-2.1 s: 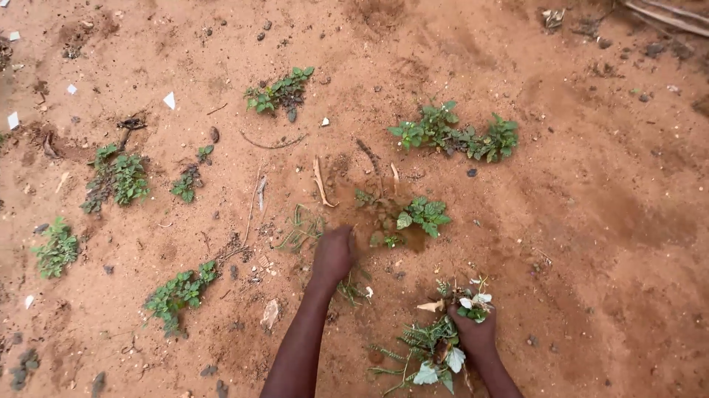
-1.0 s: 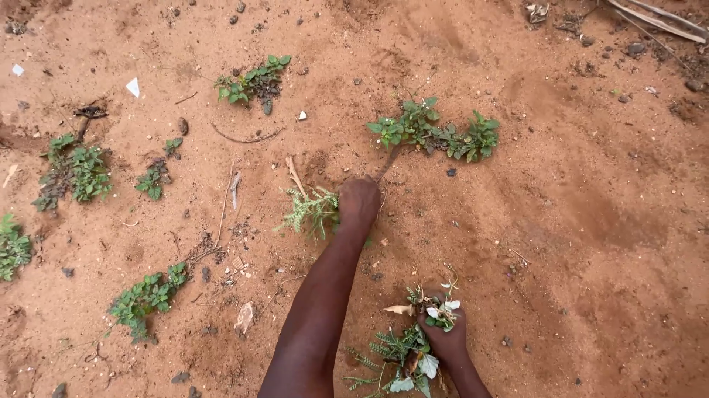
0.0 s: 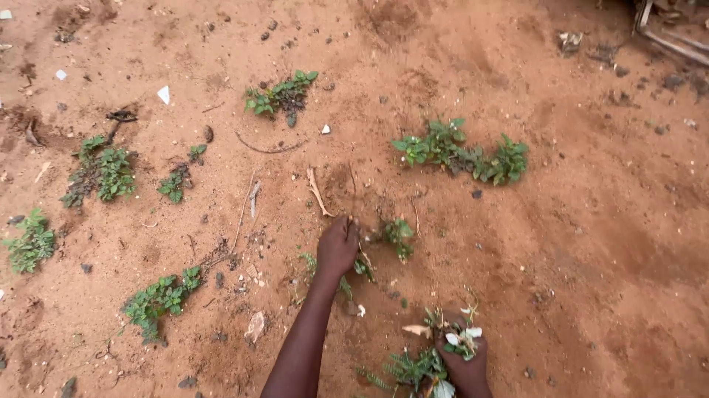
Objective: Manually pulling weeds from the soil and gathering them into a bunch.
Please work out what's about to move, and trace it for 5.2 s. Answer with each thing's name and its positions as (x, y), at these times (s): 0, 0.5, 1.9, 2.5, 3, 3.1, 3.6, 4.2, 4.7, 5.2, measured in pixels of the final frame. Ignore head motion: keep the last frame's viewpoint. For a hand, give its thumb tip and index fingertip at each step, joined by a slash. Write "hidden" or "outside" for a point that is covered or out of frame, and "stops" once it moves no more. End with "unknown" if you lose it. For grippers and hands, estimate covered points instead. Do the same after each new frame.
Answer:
bunch of mixed weeds: (432, 357) (435, 363) (430, 359) (427, 360) (442, 354) (441, 356) (455, 353) outside hidden hidden
handful of feathery and leafy weeds: (338, 269) (356, 247) (279, 241) (306, 239) (355, 297) (376, 324) (399, 340) hidden hidden hidden
dry tan stalk: (318, 193) (318, 193) (318, 197) (321, 199) (407, 270) (434, 297) (454, 310) hidden hidden hidden
pale leafy sprig: hidden hidden hidden hidden (348, 285) (374, 307) (397, 336) (427, 301) (427, 301) (451, 305)
left hand: (358, 225)/(358, 236) (388, 216)/(382, 223) (307, 202)/(305, 204) (316, 195)/(307, 198) (407, 278)/(410, 283) (434, 307)/(437, 306) (461, 334)/(432, 284) (407, 314)/(394, 287) (396, 314)/(384, 284) (393, 307)/(382, 288)
right hand: (438, 345)/(452, 335) (435, 349)/(444, 344) (439, 345)/(449, 335) (441, 346)/(436, 330) (456, 324)/(456, 307) (454, 327)/(459, 302) (451, 336)/(446, 331) outside (425, 309)/(433, 270) (446, 302)/(442, 289)

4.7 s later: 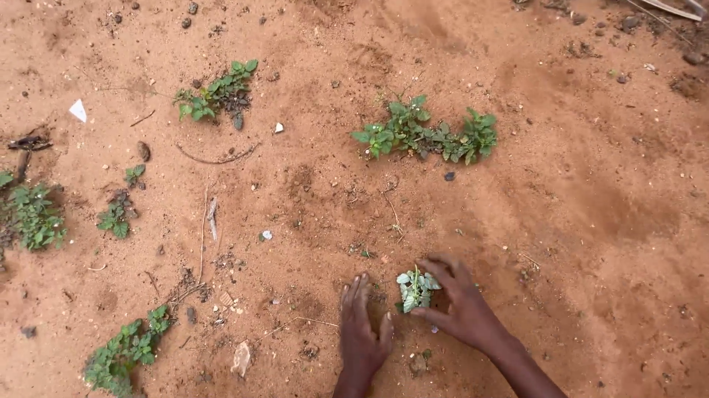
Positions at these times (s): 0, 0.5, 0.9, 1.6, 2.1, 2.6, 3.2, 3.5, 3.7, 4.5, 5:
pale leafy sprig: (417, 290) (441, 292) (437, 323) (434, 319) (425, 323) (410, 215) hidden hidden hidden hidden hidden
leafy weed clump with white flowers: (427, 133) (427, 133) (427, 133) (427, 133) (427, 133) (427, 133) (478, 163) (475, 169) (470, 167) (441, 306) (316, 346)
left hand: (387, 311)/(369, 283) (382, 305)/(368, 287) (371, 296)/(371, 294) (379, 303)/(376, 297) (391, 307)/(389, 313) (381, 301)/(376, 286) (384, 304)/(380, 293) (384, 302)/(380, 292) (384, 301)/(380, 290) (201, 340)/(205, 339) (134, 350)/(133, 344)
right hand: (416, 305)/(418, 261) (436, 293)/(430, 278) (433, 314)/(425, 306) (421, 317)/(421, 312) (419, 314)/(417, 303) (403, 217)/(399, 212) (431, 165)/(457, 163) (439, 162)/(455, 173) (446, 165)/(455, 177) (446, 295)/(459, 293) unknown

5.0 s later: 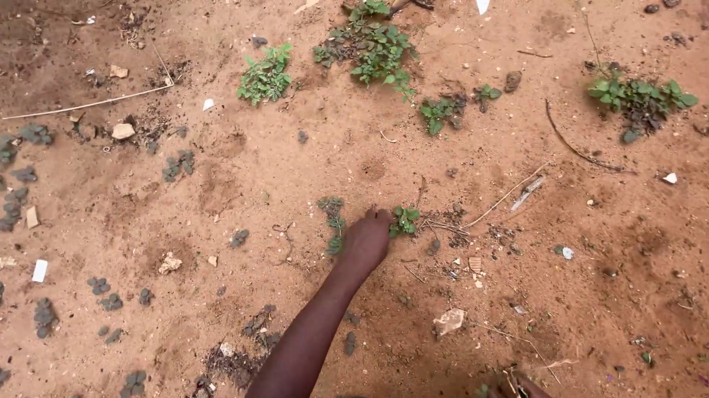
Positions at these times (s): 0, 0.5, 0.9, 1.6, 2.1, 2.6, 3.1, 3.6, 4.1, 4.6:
leafy weed clump with white flowers: outside (486, 327) (387, 347) (434, 342) (419, 337) (406, 321) (416, 326) (403, 351) (390, 336) (390, 348)
low round-leaved weed clump: (371, 224) (364, 219) (315, 234) (326, 214) (342, 204) (265, 247) (241, 234) (308, 349) (325, 354) (360, 354)
left hand: (383, 235)/(383, 229) (379, 233)/(378, 241) (320, 250)/(318, 251) (326, 214)/(331, 224) (344, 220)/(334, 225) (268, 229)/(274, 252) (232, 253)/(235, 249) (310, 364)/(303, 344) (304, 365)/(313, 348) (351, 361)/(351, 347)

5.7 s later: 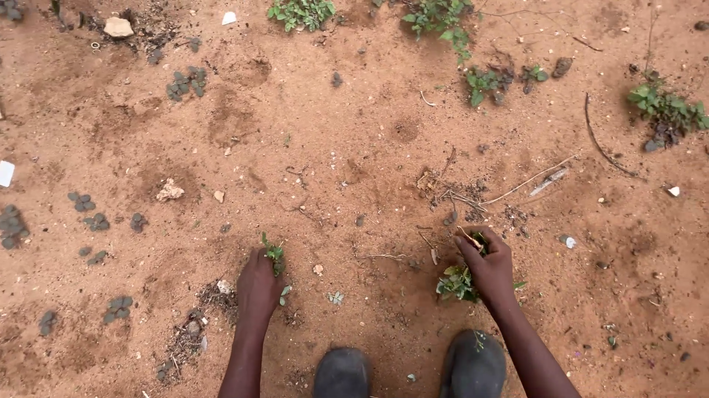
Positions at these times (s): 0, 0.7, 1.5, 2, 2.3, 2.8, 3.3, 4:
leafy weed clump with white flowers: (465, 276) (490, 260) (498, 259) (510, 298) (505, 285) (500, 258) (571, 226) (454, 261)
low round-leaved weed clump: (274, 259) (364, 228) (372, 242) (463, 268) (395, 239) (402, 215) (452, 217) (433, 219)
left hand: (281, 270)/(273, 256) (355, 237)/(360, 223) (380, 251)/(378, 241) (451, 252)/(449, 264) (392, 249)/(400, 227) (409, 224)/(409, 212) (449, 226)/(455, 210) (476, 219)/(455, 219)
right hand: (454, 239)/(457, 235) (474, 232)/(471, 226) (475, 245)/(471, 236) (490, 266)/(492, 249) (462, 273)/(457, 256) (486, 229)/(486, 224) (575, 191)/(580, 184) (463, 223)/(462, 227)

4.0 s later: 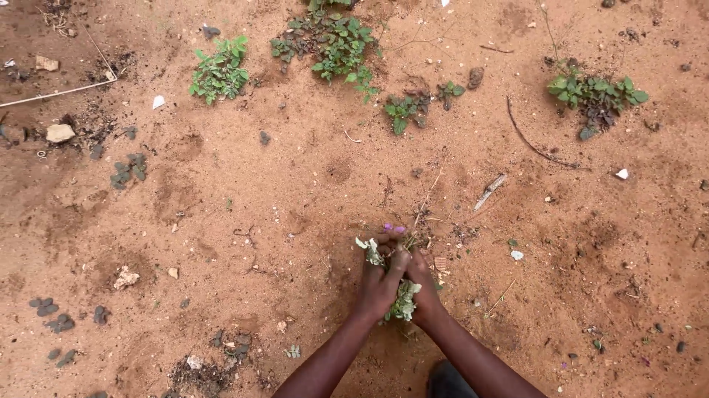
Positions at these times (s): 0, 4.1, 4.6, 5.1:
leafy weed clump with white flowers: (404, 293) (362, 216) stops
left hand: (405, 253)/(395, 252) (87, 397)/outside (71, 324)/(92, 315) (132, 267)/(136, 258)

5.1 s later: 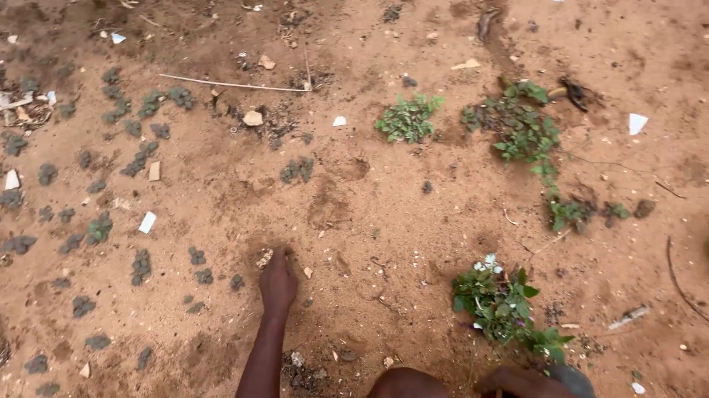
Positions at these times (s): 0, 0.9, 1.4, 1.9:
left hand: (286, 257)/(290, 250) (418, 210)/(424, 187) (399, 146)/(421, 137) (407, 140)/(396, 131)
right hand: outside/(476, 381) (540, 203)/(540, 180) (548, 218)/(539, 191) (525, 299)/(522, 276)

